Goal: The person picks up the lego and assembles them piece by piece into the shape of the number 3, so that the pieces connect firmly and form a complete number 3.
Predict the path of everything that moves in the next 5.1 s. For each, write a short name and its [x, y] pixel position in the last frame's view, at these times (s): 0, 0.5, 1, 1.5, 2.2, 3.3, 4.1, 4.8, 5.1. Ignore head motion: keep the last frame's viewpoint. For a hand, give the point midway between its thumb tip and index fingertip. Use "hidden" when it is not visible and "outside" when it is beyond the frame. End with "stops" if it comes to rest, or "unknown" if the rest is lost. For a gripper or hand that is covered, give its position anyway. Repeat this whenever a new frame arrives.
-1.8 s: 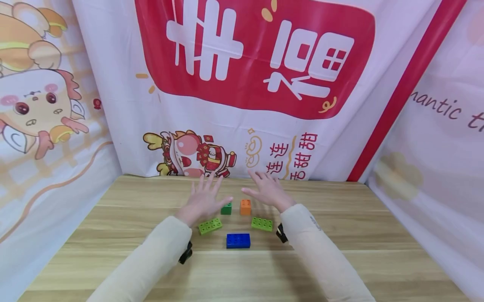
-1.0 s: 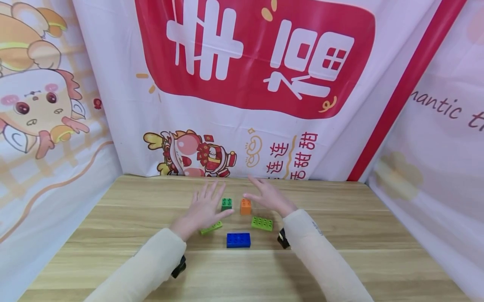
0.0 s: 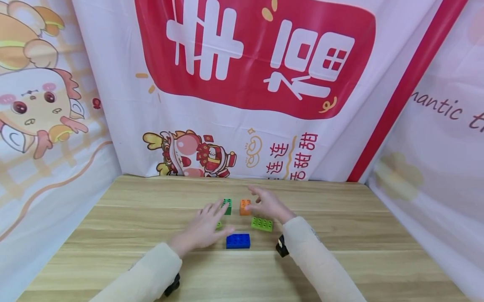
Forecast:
left hand: [228, 215] [230, 223] [229, 228] [229, 232] [229, 236] stops

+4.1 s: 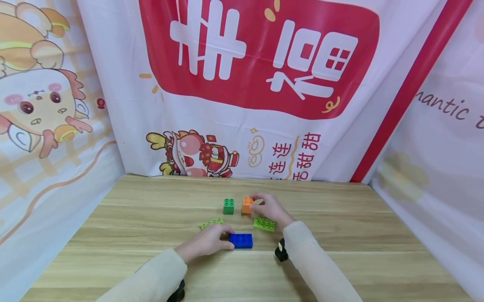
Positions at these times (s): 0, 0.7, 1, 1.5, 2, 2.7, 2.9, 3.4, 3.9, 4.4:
orange square lego brick: [247, 206] [248, 205] [249, 206] [251, 209] [251, 211] [250, 216] [250, 219] [250, 222] [249, 229] [248, 232]
right hand: [246, 200] [246, 201] [248, 202] [249, 204] [248, 208] [247, 213] [247, 215] [247, 218] [246, 225] [246, 228]

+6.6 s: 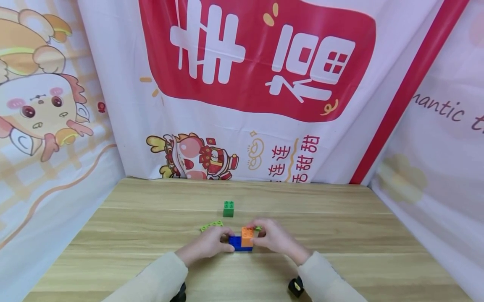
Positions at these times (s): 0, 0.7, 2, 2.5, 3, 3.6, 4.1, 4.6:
right hand: [243, 234] [243, 234] [250, 224] [256, 221] [262, 219] [264, 223] stops

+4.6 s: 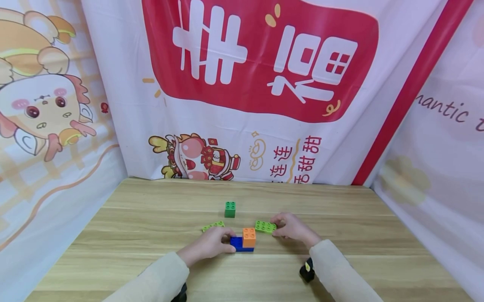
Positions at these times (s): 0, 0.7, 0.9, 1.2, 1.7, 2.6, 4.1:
lime green flat lego plate: [265, 226] [266, 226] [266, 225] [265, 223] [264, 220] [260, 218] [250, 223]
right hand: [266, 227] [267, 226] [267, 226] [267, 224] [267, 222] [263, 219] [253, 224]

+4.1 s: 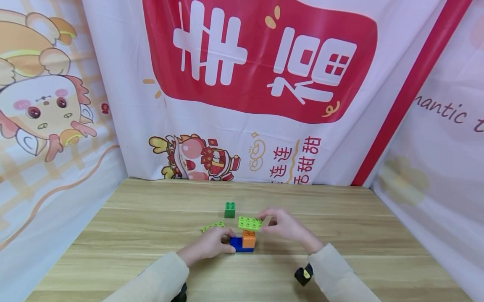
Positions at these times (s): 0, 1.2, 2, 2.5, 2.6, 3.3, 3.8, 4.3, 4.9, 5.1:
lime green flat lego plate: [250, 223] [244, 229] stops
right hand: [252, 224] [247, 228] [245, 231] stops

